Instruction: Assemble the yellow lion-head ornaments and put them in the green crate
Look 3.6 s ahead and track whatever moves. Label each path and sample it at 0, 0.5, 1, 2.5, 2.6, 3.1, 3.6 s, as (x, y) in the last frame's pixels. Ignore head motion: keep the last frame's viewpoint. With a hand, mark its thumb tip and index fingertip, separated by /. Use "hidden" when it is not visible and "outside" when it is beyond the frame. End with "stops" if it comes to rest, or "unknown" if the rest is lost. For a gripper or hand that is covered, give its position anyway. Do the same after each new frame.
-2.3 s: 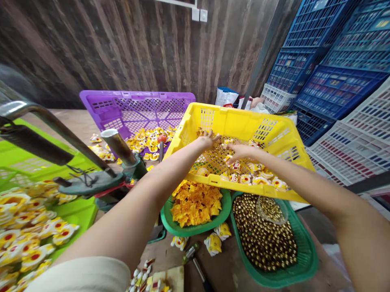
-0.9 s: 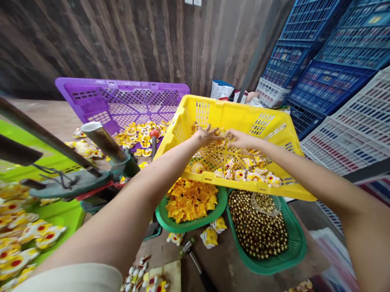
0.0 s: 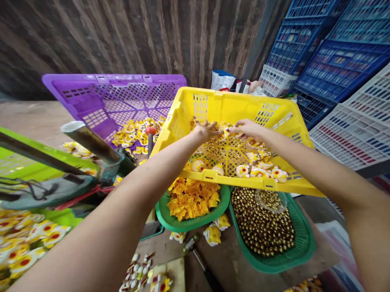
right hand: (226, 130)/(230, 129) (226, 139)/(219, 133) (225, 141)/(222, 136) (213, 148)/(206, 146) (216, 145)/(210, 143) (230, 157)/(224, 152) (250, 164)/(243, 163)

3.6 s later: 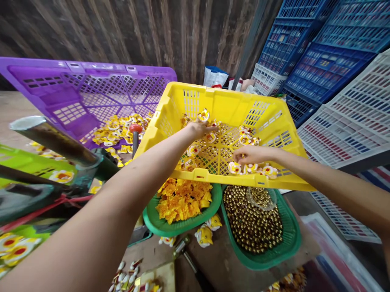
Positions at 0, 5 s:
yellow plastic crate: (224, 134) (232, 120)
left hand: (204, 138)/(218, 129) (216, 156)/(218, 142)
right hand: (242, 163)/(235, 163) (264, 146)/(261, 146)

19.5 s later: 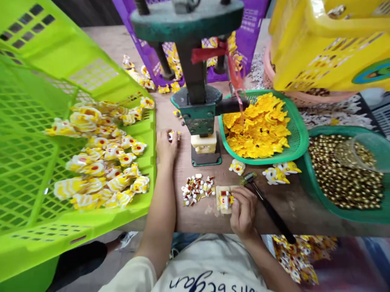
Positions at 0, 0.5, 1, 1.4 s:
small yellow-white lion-head piece: (172, 135) (175, 136) (178, 136) (183, 142)
left hand: (176, 133)/(175, 131) (176, 132)/(175, 132) (180, 135)/(175, 131) (216, 202)/(216, 179)
right hand: (237, 201)/(232, 194) (245, 202)/(242, 195) (248, 205)/(242, 200) (269, 213)/(277, 209)

